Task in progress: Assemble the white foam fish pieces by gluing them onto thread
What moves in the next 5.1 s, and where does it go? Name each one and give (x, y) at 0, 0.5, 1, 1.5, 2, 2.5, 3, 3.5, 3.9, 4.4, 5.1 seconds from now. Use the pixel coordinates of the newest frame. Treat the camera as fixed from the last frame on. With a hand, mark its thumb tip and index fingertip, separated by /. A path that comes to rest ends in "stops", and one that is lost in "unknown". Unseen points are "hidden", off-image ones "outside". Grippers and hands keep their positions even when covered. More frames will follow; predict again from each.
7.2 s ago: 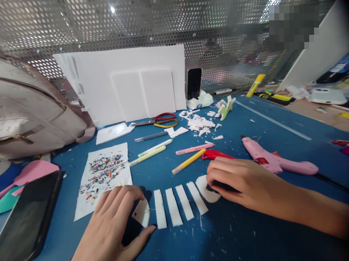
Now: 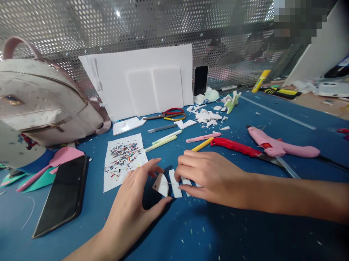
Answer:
white foam fish head: (161, 186) (161, 185) (161, 185) (163, 186) (165, 187) (165, 188) (164, 188) (166, 189) stops
left hand: (166, 191)/(161, 161) (166, 192)/(160, 161) (166, 193)/(160, 161) (168, 193)/(161, 161) (170, 197)/(163, 163) (171, 199)/(163, 164) (171, 199)/(162, 163) (173, 199)/(163, 163) (173, 200)/(163, 164) stops

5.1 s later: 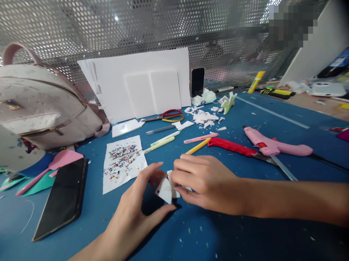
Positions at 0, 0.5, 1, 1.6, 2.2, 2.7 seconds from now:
white foam fish head: (164, 191) (162, 190) (160, 185) (166, 181) stops
left hand: (172, 202)/(161, 165) (169, 200)/(159, 165) (162, 190)/(154, 160) (173, 187)/(163, 160) stops
right hand: (176, 183)/(179, 186) (178, 185)/(174, 180) (223, 154)/(213, 147) (219, 174)/(207, 158) stops

